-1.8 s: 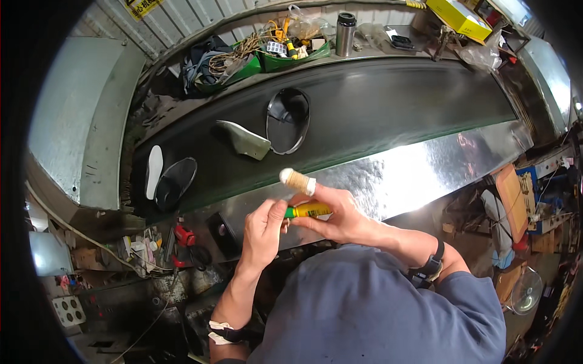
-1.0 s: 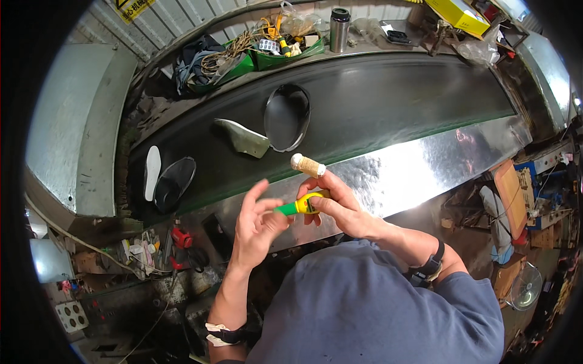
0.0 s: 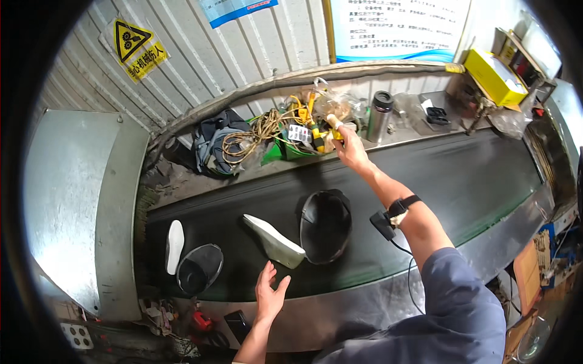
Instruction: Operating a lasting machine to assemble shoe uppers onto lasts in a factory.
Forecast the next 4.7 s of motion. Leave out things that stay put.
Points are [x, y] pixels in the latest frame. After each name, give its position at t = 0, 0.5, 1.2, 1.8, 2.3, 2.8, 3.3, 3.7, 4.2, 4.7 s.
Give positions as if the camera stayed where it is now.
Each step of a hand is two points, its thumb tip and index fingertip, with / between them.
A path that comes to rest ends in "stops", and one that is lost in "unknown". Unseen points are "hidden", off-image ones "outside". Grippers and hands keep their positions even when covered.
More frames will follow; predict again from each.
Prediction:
yellow glue bottle with green cap: [336, 133] [325, 144] [325, 144] [325, 144] [325, 144] [325, 144] [325, 144] [325, 144] [325, 144] hidden
green shoe last with white insole: [275, 242] [272, 244] [287, 353] [307, 338] [325, 329] [325, 327] [302, 310] [343, 340] [360, 342] outside
black leather shoe upper: [325, 226] [323, 226] [338, 214] [378, 291] [374, 308] [380, 329] [328, 343] [322, 325] [338, 333] outside
left hand: [288, 279]/[269, 262] [280, 242]/[266, 242] [294, 359]/[288, 341] [315, 346]/[306, 327] [338, 333]/[321, 317] [253, 329]/[229, 325] [304, 320]/[314, 317] [298, 296]/[293, 293] [326, 307]/[306, 304] [264, 363]/[258, 362]
right hand: [336, 141]/[335, 125] [331, 262]/[362, 239] [362, 206]/[380, 179] [412, 312]/[429, 301] [415, 312]/[408, 298] [421, 330]/[409, 321] [366, 363]/[359, 363] [339, 352]/[348, 335] [360, 357]/[357, 343] outside/[304, 347]

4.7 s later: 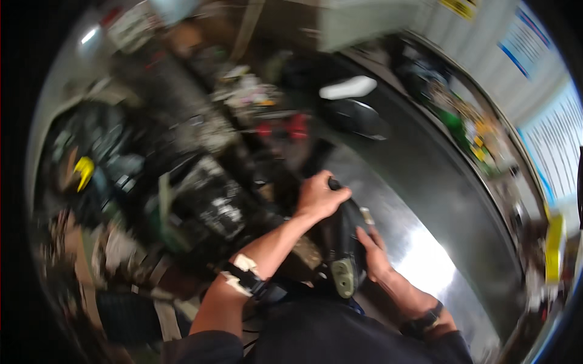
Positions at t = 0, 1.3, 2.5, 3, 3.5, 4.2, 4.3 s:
green shoe last with white insole: [343, 273] [136, 231] [142, 227] [138, 230] [129, 225] stops
black leather shoe upper: [343, 232] [110, 207] [122, 197] [121, 199] [114, 198] stops
left hand: [345, 189]/[332, 186] [120, 224]/[128, 212] [136, 214]/[143, 207] [131, 214]/[139, 204] [129, 218]/[138, 204] [198, 237]/[201, 242] [202, 238]/[204, 242]
right hand: [359, 230]/[365, 220] [136, 193]/[142, 183] [142, 188]/[153, 174] [142, 188]/[154, 184] [149, 194]/[144, 207] [175, 190]/[176, 187] [182, 186]/[182, 184]

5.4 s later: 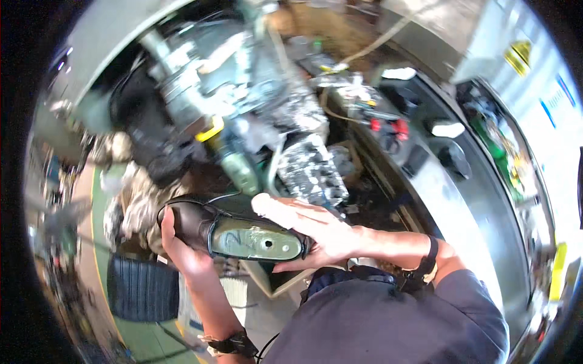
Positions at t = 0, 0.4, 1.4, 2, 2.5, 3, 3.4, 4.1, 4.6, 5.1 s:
green shoe last with white insole: [446, 129] [446, 129] hidden hidden [453, 151] [455, 223] [455, 209] [432, 252] [437, 251] [385, 253]
black leather shoe upper: [455, 160] [455, 160] [455, 160] [449, 239] [452, 235] [458, 257] [426, 237] [416, 230] [412, 230] [347, 211]
black shoe on green last: [237, 232] [419, 195] [511, 321] stops
left hand: [166, 209]/[179, 198] [342, 141]/[350, 145] [453, 175]/[459, 171] [444, 140]/[441, 121] [451, 158]/[457, 151] [446, 255]/[450, 257] [463, 212]/[459, 216] [453, 211]/[446, 207] [453, 198]/[445, 195] [373, 152]/[363, 155]
right hand: [282, 270]/[265, 207] [413, 234]/[435, 185] [469, 268]/[471, 266] [475, 253]/[468, 246] [481, 255]/[472, 254] [476, 277]/[471, 270] [436, 264]/[445, 258] [435, 255]/[453, 250] [449, 250]/[465, 238] [399, 201]/[399, 183]

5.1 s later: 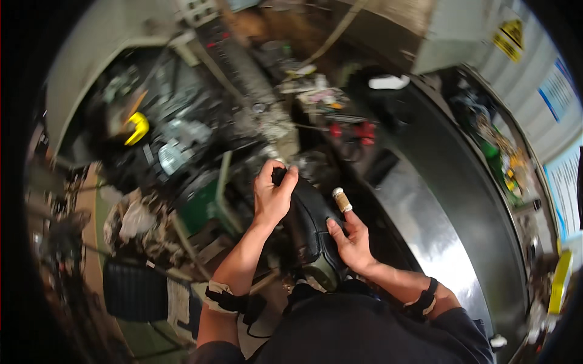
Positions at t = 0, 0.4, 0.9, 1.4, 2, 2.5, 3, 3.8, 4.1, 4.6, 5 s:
green shoe last with white insole: [321, 273] [181, 247] [170, 200] [168, 188] [179, 196] [175, 194] [179, 195] [173, 195] [181, 194] stops
black leather shoe upper: [308, 221] [189, 196] [177, 168] [173, 161] [178, 167] [173, 166] [171, 165] [161, 165] stops
left hand: [295, 169]/[288, 173] [152, 169]/[167, 170] [170, 191]/[177, 188] [170, 185]/[179, 182] [178, 189]/[186, 184] [175, 187]/[186, 184] [205, 253]/[218, 251] [174, 188]/[188, 181] [181, 192]/[196, 184] [262, 247]/[262, 240] [151, 266]/[149, 259]
right hand: [329, 221]/[336, 199] [208, 195]/[213, 188] [196, 167]/[209, 154] [193, 162]/[206, 157] [200, 165]/[218, 153] [198, 160]/[206, 158] [211, 172]/[206, 175] [207, 170]/[198, 182] [207, 170]/[199, 181] [215, 175]/[219, 178] [204, 208]/[204, 194]

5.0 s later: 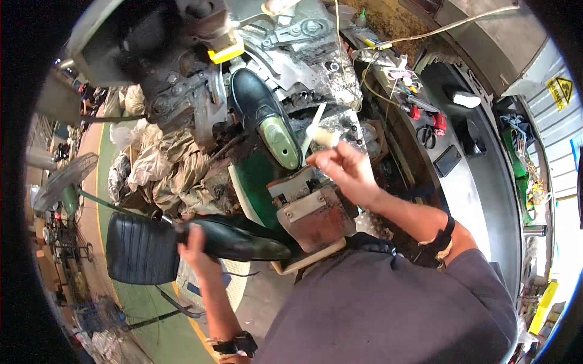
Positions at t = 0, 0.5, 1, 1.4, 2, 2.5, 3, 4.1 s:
green shoe last with white insole: [264, 248] [384, 232] [505, 219] [481, 272] [493, 329] stops
black leather shoe upper: [228, 238] [328, 190] [498, 197] [479, 265] [486, 330] stops
green shoe last with white insole: [465, 100] [465, 100] [465, 100] [465, 100] [465, 100] hidden hidden [489, 210]
black leather shoe upper: [471, 136] [471, 136] [471, 136] [471, 136] [466, 138] [482, 234] [482, 231] [474, 231]
left hand: [199, 227]/[192, 217] [237, 139]/[255, 133] [435, 146]/[440, 151] [442, 198]/[436, 191] [461, 158]/[466, 150] [481, 130]/[485, 122] [457, 132]/[455, 118] [489, 208]/[484, 216]
right hand: [321, 163]/[315, 145] [349, 260]/[389, 186] [470, 233]/[503, 209] [484, 284]/[479, 280] [462, 275]/[461, 271] [479, 257]/[475, 250] [486, 249]/[480, 242] [453, 261]/[464, 254]

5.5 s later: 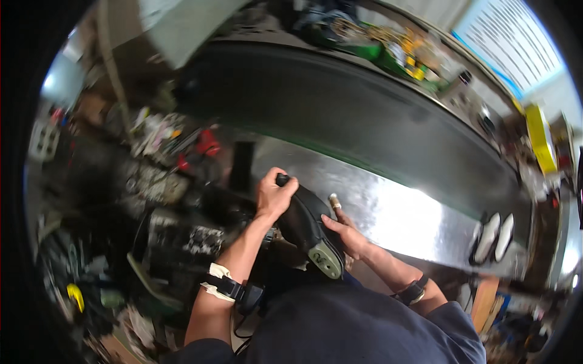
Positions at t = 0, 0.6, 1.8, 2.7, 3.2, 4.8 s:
green shoe last with white insole: [324, 258] [192, 316] [138, 310] [147, 308] stops
black leather shoe upper: [302, 217] [156, 282] [115, 289] [123, 287] stops
left hand: [295, 179]/[286, 178] [108, 276]/[104, 296] [125, 310]/[126, 302] [130, 306]/[131, 297] stops
right hand: [325, 215]/[330, 206] [165, 276]/[164, 254] [119, 284]/[123, 263] [126, 279]/[129, 260] [118, 282]/[125, 268] [125, 279]/[127, 264]

